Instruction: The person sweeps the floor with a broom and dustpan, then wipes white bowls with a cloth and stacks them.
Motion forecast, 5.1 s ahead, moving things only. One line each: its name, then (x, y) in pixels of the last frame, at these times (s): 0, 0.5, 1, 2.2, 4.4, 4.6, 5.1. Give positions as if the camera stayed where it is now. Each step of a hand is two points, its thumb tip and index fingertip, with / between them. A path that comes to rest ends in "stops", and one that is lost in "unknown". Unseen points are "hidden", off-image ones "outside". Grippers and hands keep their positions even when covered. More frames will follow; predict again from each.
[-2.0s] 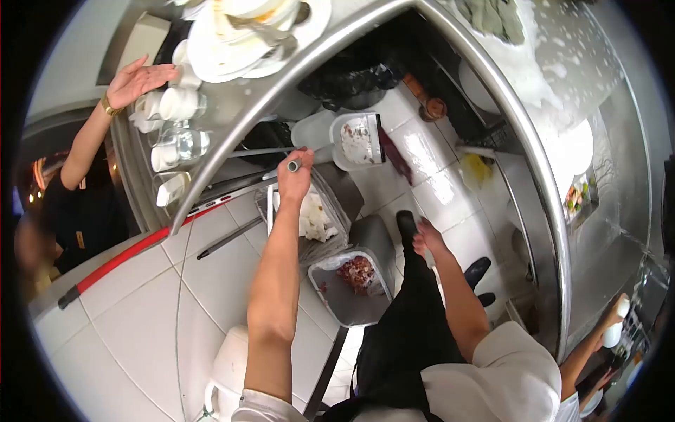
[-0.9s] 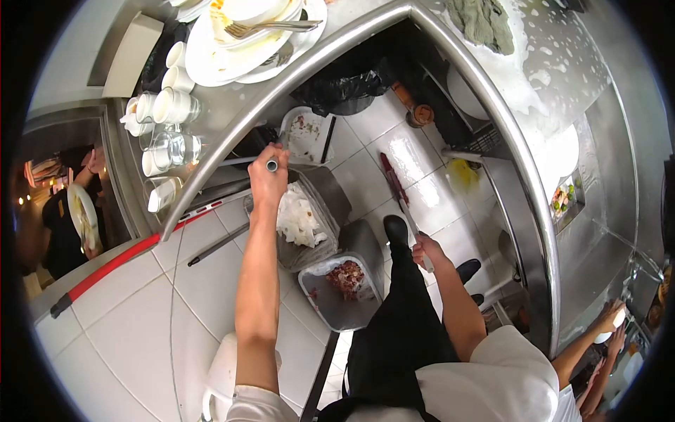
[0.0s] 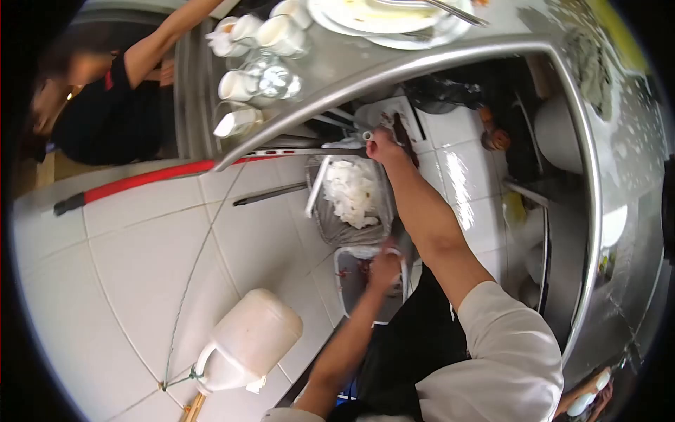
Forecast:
left hand: (404, 256)/(396, 243) (392, 335)/(389, 328) (375, 365)/(376, 367) outside outside outside (296, 413)/(297, 410)
right hand: (373, 128)/(369, 132) (339, 166)/(347, 153) (416, 336)/(413, 335) (384, 421)/(387, 416) (304, 394)/(304, 393) (301, 396)/(302, 394) (282, 389)/(284, 386)

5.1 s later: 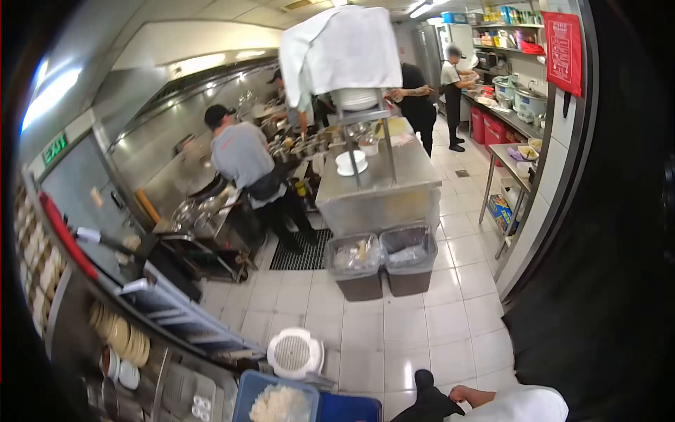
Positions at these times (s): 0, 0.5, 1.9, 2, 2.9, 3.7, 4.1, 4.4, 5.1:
white cloth: (350, 51) (350, 51) hidden hidden (440, 110) (382, 276) (374, 337) (407, 394) outside
white cloth: (295, 55) (295, 55) hidden hidden (333, 26) hidden hidden hidden hidden
left hand: (372, 412)/(371, 408) (362, 345)/(365, 343) unknown
right hand: (450, 403)/(448, 402) (378, 149)/(375, 147) unknown

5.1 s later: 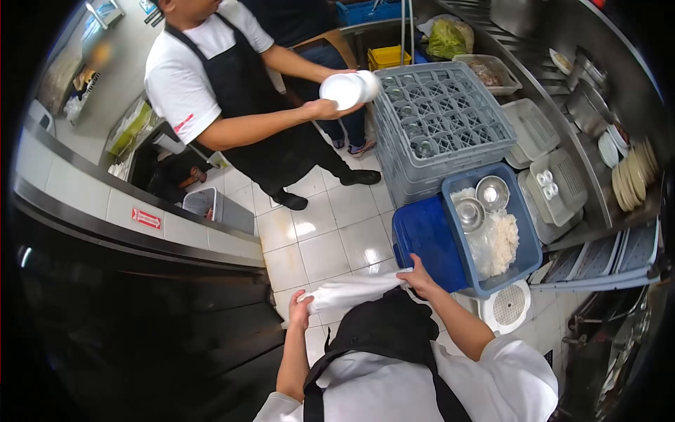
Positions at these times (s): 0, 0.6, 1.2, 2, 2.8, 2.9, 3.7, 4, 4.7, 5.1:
white cloth: (353, 289) (342, 226) (347, 178) (341, 166) (341, 172) (341, 170) (333, 174) (326, 179) (324, 175) (295, 166)
left hand: (312, 297)/(310, 292) (295, 233)/(295, 228) (276, 180)/(278, 176) (327, 160)/(329, 145) (317, 167)/(317, 161) (317, 167)/(317, 161) (314, 170)/(317, 165) (316, 169)/(317, 164) (305, 168)/(307, 162) (295, 146)/(295, 137)
right hand: (397, 278)/(412, 258) (403, 210)/(400, 205) (412, 194)/(414, 187) (342, 156)/(344, 149) (375, 175)/(376, 168) (374, 175)/(375, 169) (365, 179)/(365, 171) (349, 187)/(349, 175) (354, 181)/(353, 173) (301, 163)/(301, 154)

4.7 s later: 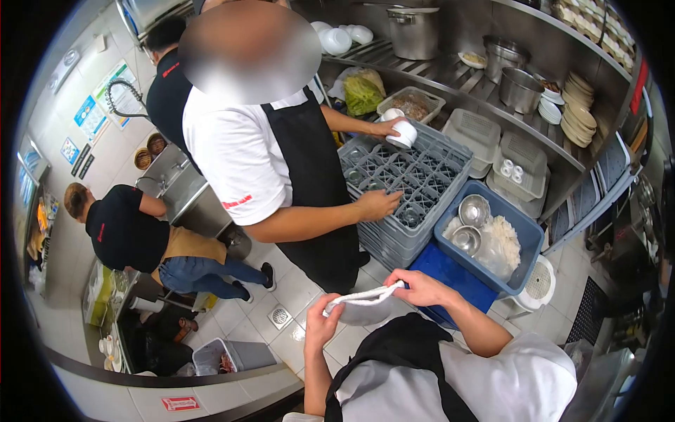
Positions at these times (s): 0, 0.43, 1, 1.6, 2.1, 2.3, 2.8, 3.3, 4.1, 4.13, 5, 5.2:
white cloth: (365, 303) (346, 316) (396, 276) (444, 214) (462, 158) (437, 146) (414, 150) (413, 123) (405, 147) (403, 149) (394, 158) (386, 137)
small white bowl: (402, 133) (402, 133) (402, 133) (402, 133) (397, 137) (396, 138) (392, 129) (408, 119) (401, 140) (400, 141) (390, 150) (380, 134)
left hand: (342, 306)/(339, 299) (328, 295)/(320, 284) (385, 247)/(381, 239) (412, 189)/(410, 187) (391, 136)/(386, 137) (390, 138)/(383, 138) (394, 136)/(390, 137) (408, 137)/(411, 135) (401, 166)/(405, 160) (399, 167)/(403, 161) (388, 168)/(390, 164) (386, 161)/(391, 157)
right hand: (396, 293)/(390, 286) (359, 313)/(351, 305) (420, 269)/(417, 263) (463, 206)/(448, 208) (473, 149)/(463, 153) (441, 128)/(439, 138) (410, 128)/(410, 141) (405, 122)/(410, 117) (402, 146)/(408, 143) (402, 146)/(405, 147) (396, 157)/(394, 156) (386, 142)/(384, 134)

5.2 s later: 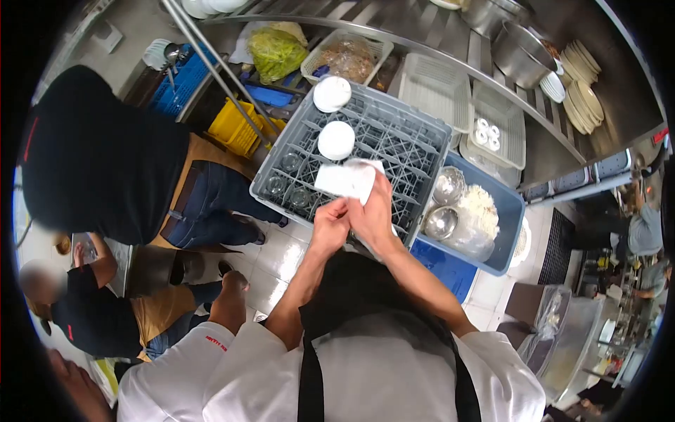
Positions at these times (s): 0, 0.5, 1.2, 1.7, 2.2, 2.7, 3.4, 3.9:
white cloth: (352, 183) (342, 178) (343, 206) (328, 191) (349, 187) (325, 179) (359, 184) (333, 193)
small white bowl: (343, 183) (329, 182) (313, 178) (316, 174) (303, 163) (306, 158) (308, 166) (319, 173)
left hand: (355, 210)/(360, 201) (337, 190)/(341, 181) (296, 192)/(310, 183) (309, 156)/(321, 155) (285, 148)/(307, 147) (315, 153)/(316, 141) (290, 152)/(312, 147) (306, 161)/(322, 150)
right hand: (355, 194)/(348, 176) (341, 190)/(340, 173) (341, 171)/(327, 176) (315, 177)/(318, 173) (356, 172)/(354, 169) (315, 177)/(313, 159) (354, 168)/(351, 163) (329, 173)/(325, 172)

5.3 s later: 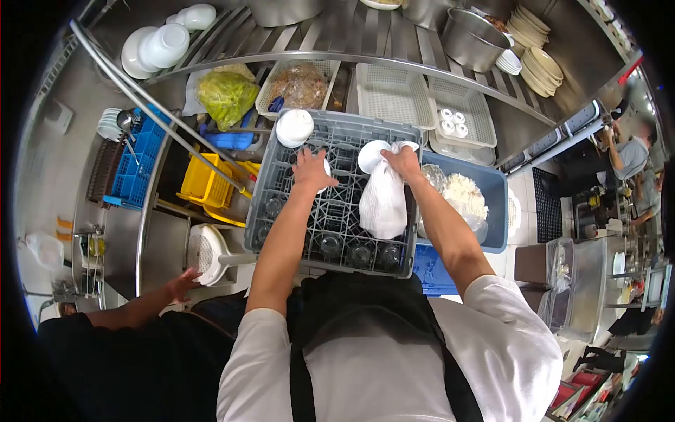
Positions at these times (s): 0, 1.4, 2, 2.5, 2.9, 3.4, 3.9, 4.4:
white cloth: (384, 198) (350, 222) (353, 228) (354, 227) (361, 227) (366, 219) (368, 213) (364, 219)
small white bowl: (317, 173) (337, 202) (344, 206) (335, 207) (334, 206) (327, 208) (352, 231) (342, 217)
left hand: (334, 180)/(320, 147) (347, 205)/(344, 183) (349, 200)/(352, 186) (325, 191)/(336, 181) (319, 189)/(333, 181) (302, 196)/(328, 187) (347, 221)/(347, 228) (346, 208)/(349, 210)
right hand: (386, 153)/(402, 154) (340, 205)/(337, 198) (354, 229)/(347, 219) (352, 223)/(347, 207) (354, 220)/(345, 211) (363, 201)/(359, 187) (348, 199)/(349, 196) (365, 192)/(359, 191)

